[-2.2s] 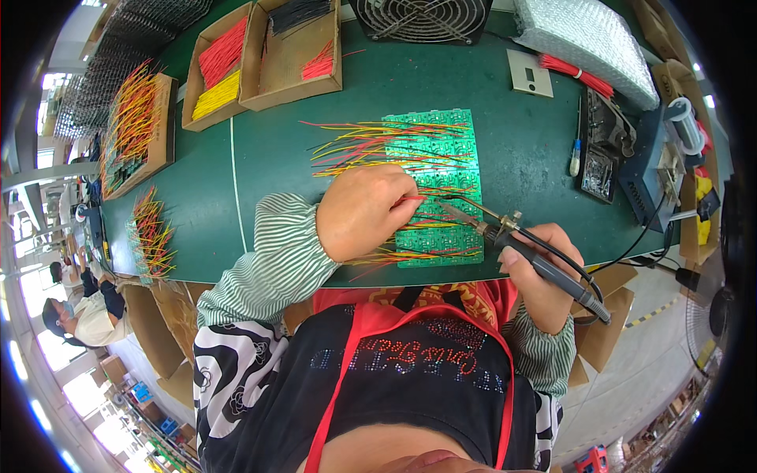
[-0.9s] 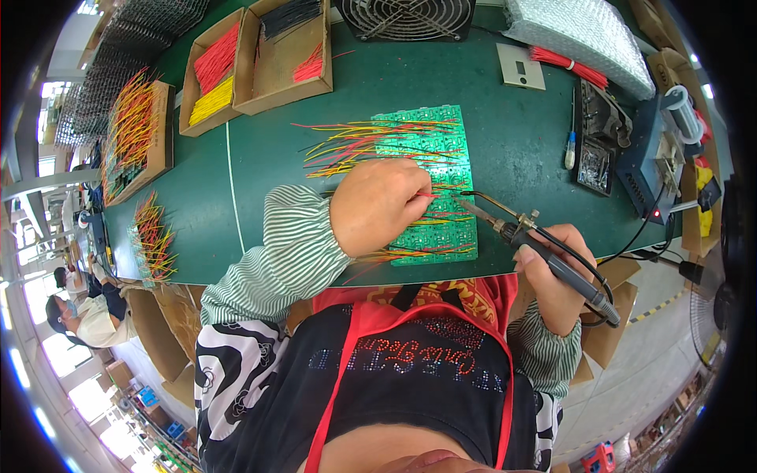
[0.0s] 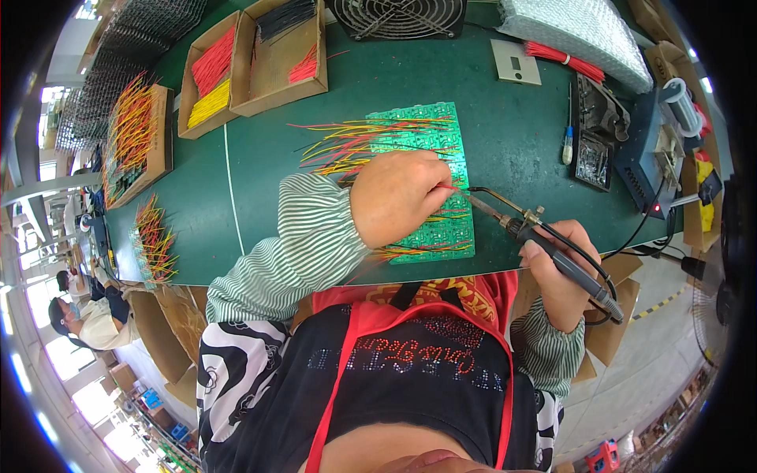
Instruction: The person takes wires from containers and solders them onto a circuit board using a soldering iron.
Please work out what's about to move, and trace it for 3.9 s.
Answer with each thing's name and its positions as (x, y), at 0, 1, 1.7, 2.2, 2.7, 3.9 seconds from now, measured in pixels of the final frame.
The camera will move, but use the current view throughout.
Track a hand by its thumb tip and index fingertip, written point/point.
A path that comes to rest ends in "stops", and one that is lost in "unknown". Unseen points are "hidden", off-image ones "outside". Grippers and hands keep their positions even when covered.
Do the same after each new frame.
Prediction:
soldering iron: (549, 254) (551, 274) (499, 283) (499, 280) (512, 286) (530, 285)
small bunch of red wires: (447, 188) (409, 184) (385, 227) (386, 228) (374, 213) (400, 206)
left hand: (446, 195)/(437, 188) (409, 195)/(403, 189) (385, 233)/(379, 226) (385, 234)/(377, 227) (362, 221)/(365, 211) (396, 213)/(390, 207)
right hand: (527, 246)/(535, 236) (532, 268)/(543, 257) (470, 283)/(482, 268) (471, 278)/(481, 264) (484, 281)/(497, 271) (506, 281)/(518, 270)

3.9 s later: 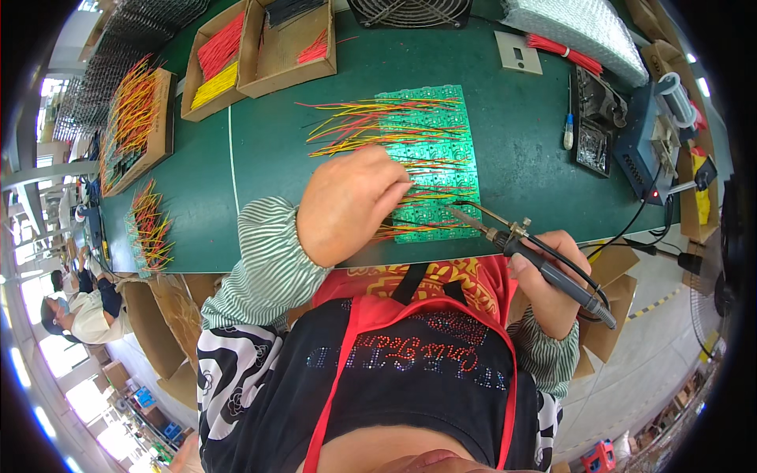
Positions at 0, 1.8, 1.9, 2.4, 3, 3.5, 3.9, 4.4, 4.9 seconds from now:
soldering iron: (538, 263) (555, 260) (555, 260) (565, 256) (565, 232) (562, 223) (561, 225) (561, 235) (559, 243)
small bunch of red wires: (408, 182) (463, 198) (463, 198) hidden hidden hidden hidden hidden hidden
red wire: hidden hidden hidden hidden hidden (317, 40) (313, 34) (291, 49) (306, 119)
left hand: (405, 189)/(398, 183) (458, 204)/(451, 198) (458, 204)/(451, 198) (454, 205)/(449, 199) (314, 43)/(303, 43) (312, 46)/(308, 44) (311, 38)/(310, 38) (291, 56)/(289, 34) (308, 125)/(304, 106)
right hand: (514, 258)/(526, 248) (534, 256)/(544, 248) (534, 256)/(543, 248) (547, 250)/(555, 240) (550, 227)/(556, 218) (549, 218)/(556, 209) (547, 219)/(555, 210) (548, 231)/(557, 220) (548, 242)/(555, 230)

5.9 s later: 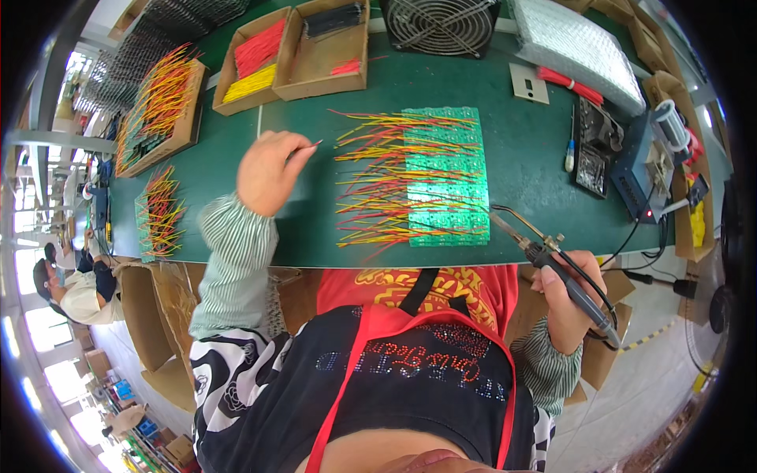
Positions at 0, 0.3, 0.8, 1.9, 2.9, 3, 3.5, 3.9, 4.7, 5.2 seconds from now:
soldering iron: (558, 273) (542, 286) (522, 300) (515, 293) (521, 294) (525, 294) (537, 297) (535, 295) (550, 299) (550, 296)
red wire: (312, 145) (342, 174) (403, 235) (415, 236) (435, 236) (436, 236) (457, 241) (457, 238) (471, 240) (475, 239)
left hand: (307, 152)/(303, 151) (271, 193)/(271, 193) (384, 237)/(384, 229) (409, 241)/(402, 236) (429, 241)/(424, 235) (429, 241)/(423, 235) (447, 242)/(443, 235) (446, 241)/(441, 235) (463, 241)/(457, 236) (468, 239)/(460, 234)
right hand: (546, 271)/(554, 260) (524, 287)/(536, 275) (501, 298)/(514, 286) (491, 289)/(503, 277) (500, 290)/(511, 280) (503, 292)/(515, 281) (520, 295)/(532, 286) (516, 294)/(528, 283) (533, 296)/(544, 288) (532, 294)/(543, 285)

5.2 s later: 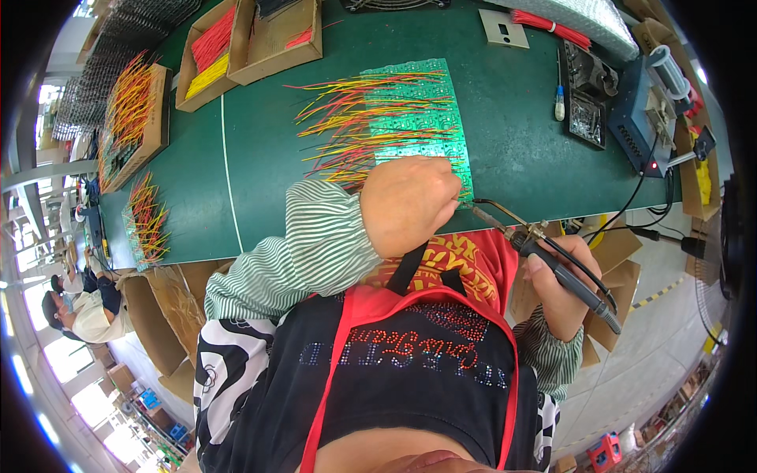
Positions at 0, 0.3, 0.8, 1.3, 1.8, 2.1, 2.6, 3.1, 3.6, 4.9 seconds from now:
soldering iron: (550, 263) (555, 267) (536, 271) (531, 266) (554, 266) (567, 254) (574, 245) (575, 228) (558, 193) (530, 162)
green circuit board with wires: (418, 130) (418, 130) (418, 130) (418, 130) (418, 130) (418, 130) (415, 134) (252, 125) (111, 237) hidden
red wire: (459, 203) (458, 202) (429, 205) (429, 203) (430, 203) hidden hidden hidden hidden hidden
left hand: (451, 203)/(442, 198) (450, 202)/(440, 197) (419, 210)/(417, 200) (424, 207)/(414, 200) (423, 206)/(414, 201) (394, 200)/(388, 192) (391, 82)/(384, 68) (180, 132)/(182, 123) (112, 257)/(116, 253) (188, 52)/(187, 41)
right hand: (529, 261)/(541, 249) (535, 265)/(547, 252) (516, 269)/(530, 257) (507, 263)/(520, 251) (533, 264)/(547, 252) (548, 253)/(560, 240) (559, 245)/(569, 234) (558, 228)/(569, 214) (550, 189)/(551, 178) (509, 146)/(511, 136)

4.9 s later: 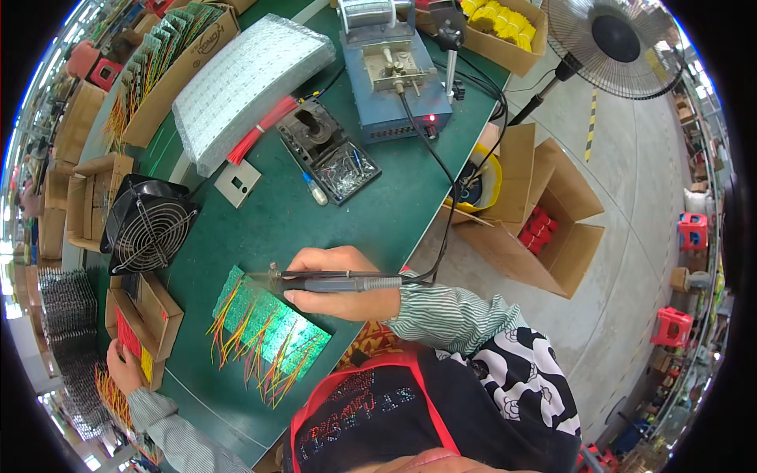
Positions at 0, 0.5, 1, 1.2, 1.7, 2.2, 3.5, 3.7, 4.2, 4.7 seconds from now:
soldering iron: (322, 283) (311, 267) (295, 267) (297, 267) (303, 267) (314, 270) (281, 295) (280, 294) (277, 292) (293, 283)
bunch of black wires: (131, 277) (131, 277) (136, 257) (136, 251) (133, 260) hidden (217, 324) (217, 324) (217, 324) (176, 325)
left hand: (122, 349)/(114, 341) (137, 322)/(126, 311) (148, 273)/(140, 265) (145, 271)/(141, 266) (140, 278)/(139, 273) (147, 299)/(147, 298) (230, 322)/(225, 317) (230, 322)/(227, 318) (231, 321)/(229, 319) (191, 321)/(187, 317)
right hand: (293, 300)/(293, 284) (298, 286)/(299, 268) (288, 279)/(288, 260) (289, 279)/(289, 259) (293, 282)/(293, 262) (304, 281)/(303, 263) (270, 308)/(270, 293) (270, 307)/(270, 293) (268, 305)/(268, 290) (280, 296)/(282, 281)

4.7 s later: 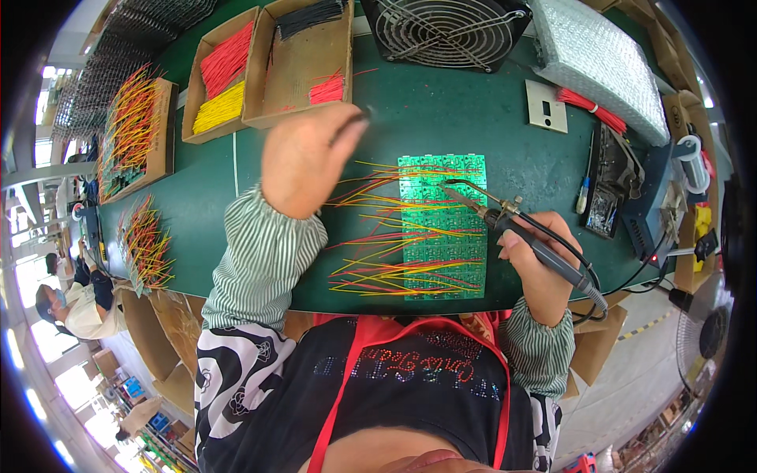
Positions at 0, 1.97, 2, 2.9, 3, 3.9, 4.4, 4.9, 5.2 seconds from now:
soldering iron: (530, 242) (541, 236) (541, 236) (561, 244) (559, 242) (557, 268) (525, 277) (511, 266) (507, 262)
bunch of black wires: (352, 122) (440, 168) (441, 168) (467, 169) (467, 169) (408, 134) (412, 211) (389, 200) (391, 201)
left hand: (369, 136)/(362, 125) (442, 180)/(431, 168) (442, 180)/(432, 168) (465, 180)/(454, 170) (464, 180)/(454, 170) (412, 152)/(406, 140) (403, 218)/(397, 210) (397, 211)/(388, 198) (399, 213)/(390, 200)
right hand: (507, 235)/(515, 224) (521, 229)/(528, 220) (521, 229)/(529, 220) (543, 234)/(549, 225) (541, 233)/(548, 224) (538, 260)/(547, 249) (501, 273)/(512, 259) (484, 263)/(495, 251) (481, 259)/(491, 247)

